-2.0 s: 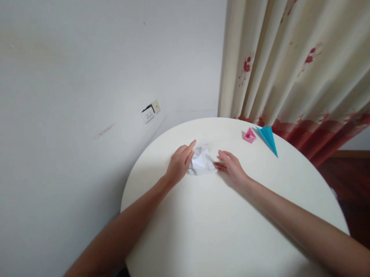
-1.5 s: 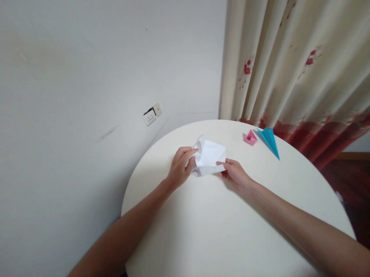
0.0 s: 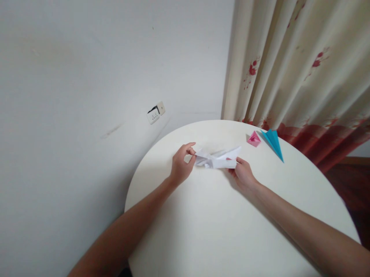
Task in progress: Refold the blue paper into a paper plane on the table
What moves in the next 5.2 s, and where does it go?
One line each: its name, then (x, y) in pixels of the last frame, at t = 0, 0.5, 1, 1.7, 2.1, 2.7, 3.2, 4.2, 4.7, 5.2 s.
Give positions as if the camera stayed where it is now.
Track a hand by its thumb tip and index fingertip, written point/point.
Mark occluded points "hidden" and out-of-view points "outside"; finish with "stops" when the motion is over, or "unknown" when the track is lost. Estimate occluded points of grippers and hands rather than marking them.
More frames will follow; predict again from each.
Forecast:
white paper: (216, 158) (215, 156) (220, 159) (218, 156) (214, 168) (230, 145) (196, 174) (202, 179) (193, 170) (167, 152)
left hand: (193, 156)/(196, 145) (192, 152)/(187, 145) (208, 165)/(211, 161) (206, 163)/(209, 165) (208, 170)/(211, 164) (189, 147)/(189, 138) (170, 143)/(175, 136) (205, 171)/(205, 159) (204, 178)/(204, 164) (178, 159)/(180, 150)
right hand: (225, 159)/(227, 159) (231, 154)/(232, 153) (229, 157)/(231, 156) (230, 158)/(232, 159) (224, 163)/(226, 163) (246, 145)/(244, 146) (209, 191)/(207, 187) (213, 180)/(207, 169) stops

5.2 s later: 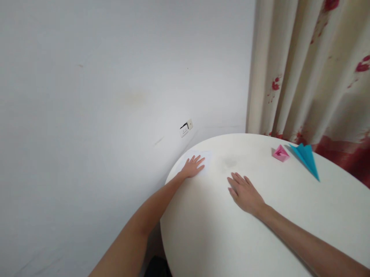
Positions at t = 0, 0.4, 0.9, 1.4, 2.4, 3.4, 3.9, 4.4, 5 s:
pink paper: (280, 153) (280, 153) (280, 153) (237, 163) (233, 178) (219, 166) (235, 176) (242, 177) (239, 180)
left hand: (203, 167)/(205, 159) (206, 165)/(207, 158) (246, 184)/(251, 176) (228, 166)/(230, 163) (230, 175)/(232, 177) (217, 159)/(213, 163) (229, 169)/(224, 166) (237, 177)/(238, 176) (240, 181)/(237, 177)
right hand: (231, 189)/(228, 179) (232, 187)/(229, 177) (278, 161)/(276, 154) (244, 177)/(237, 175) (239, 181)/(237, 184) (241, 178)/(237, 179) (237, 178)/(238, 185) (244, 176)/(242, 182) (243, 176)/(239, 183)

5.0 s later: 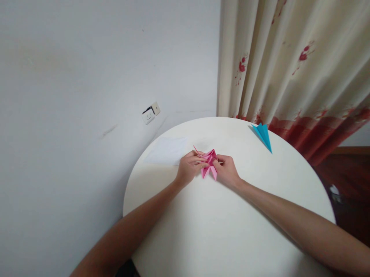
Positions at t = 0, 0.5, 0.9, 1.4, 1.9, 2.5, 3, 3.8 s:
pink paper: (209, 164) (208, 164) (208, 165) (208, 165) (208, 165) (203, 159) (201, 158) (208, 154)
left hand: (210, 165)/(207, 161) (208, 162)/(208, 162) (209, 163)/(207, 164) (211, 164)/(207, 166) (209, 163)/(208, 164) (203, 158)/(201, 159) (203, 156)/(199, 156) (203, 158)/(204, 156)
right hand: (213, 160)/(210, 166) (212, 161)/(211, 168) (213, 162)/(210, 168) (213, 162)/(210, 167) (213, 160)/(209, 165) (206, 158)/(207, 162) (207, 158)/(208, 162) (216, 153)/(222, 158)

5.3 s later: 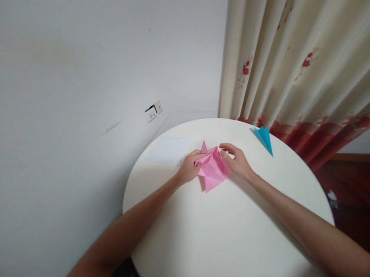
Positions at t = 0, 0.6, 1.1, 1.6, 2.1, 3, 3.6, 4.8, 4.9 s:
pink paper: (212, 168) (214, 175) (213, 164) (213, 158) (208, 162) (204, 157) (206, 155) (163, 147) (162, 148)
left hand: (202, 162)/(211, 154) (205, 162)/(207, 158) (201, 157)/(202, 158) (206, 161)/(201, 157) (187, 148)/(184, 154) (185, 147)/(178, 136) (189, 146)/(184, 137) (142, 155)/(148, 152) (143, 156)/(149, 154)
right hand: (222, 154)/(219, 146) (223, 161)/(218, 156) (222, 152)/(223, 157) (227, 148)/(227, 149) (228, 153)/(232, 155) (220, 160)/(228, 146) (231, 152)/(226, 149) (185, 135)/(181, 135) (184, 137)/(180, 137)

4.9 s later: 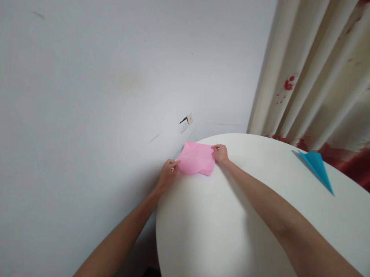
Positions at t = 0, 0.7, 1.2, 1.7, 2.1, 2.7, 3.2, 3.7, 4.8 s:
blue paper: (316, 168) (316, 168) (316, 168) (316, 168) (315, 158) (263, 159) (263, 170) (275, 177) (271, 174)
left hand: (178, 164)/(183, 163) (204, 160)/(206, 153) (197, 155)/(198, 149) (197, 150)/(196, 145) (227, 153)/(227, 146) (270, 191)/(263, 185) (257, 186)/(247, 174) (260, 193)/(260, 179) (255, 185)/(253, 174)
right hand: (216, 149)/(212, 149) (217, 153)/(215, 150) (206, 162)/(213, 154) (223, 177)/(230, 164) (311, 169)/(311, 164) (273, 174)/(270, 177) (270, 191)/(270, 198) (266, 192)/(264, 191) (268, 191)/(264, 187)

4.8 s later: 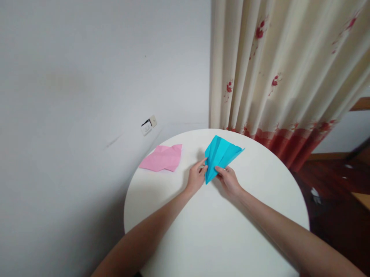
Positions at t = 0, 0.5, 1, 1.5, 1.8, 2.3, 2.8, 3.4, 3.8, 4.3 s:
blue paper: (219, 155) (220, 154) (217, 154) (206, 153) (209, 153) (208, 154) (206, 154) (205, 157) (204, 155) (210, 158)
left hand: (209, 165)/(208, 158) (201, 162)/(196, 166) (206, 162)/(209, 160) (198, 160)/(195, 155) (198, 160)/(196, 155) (196, 159)/(195, 156) (195, 157)/(193, 154) (188, 156)/(179, 148) (189, 161)/(194, 151) (189, 154)/(188, 156)
right hand: (215, 166)/(214, 165) (221, 161)/(222, 159) (219, 161)/(219, 161) (236, 155)/(241, 150) (220, 162)/(216, 165) (215, 169)/(213, 166) (213, 167)/(216, 163) (223, 165)/(223, 159) (224, 160)/(221, 154) (232, 155)/(233, 156)

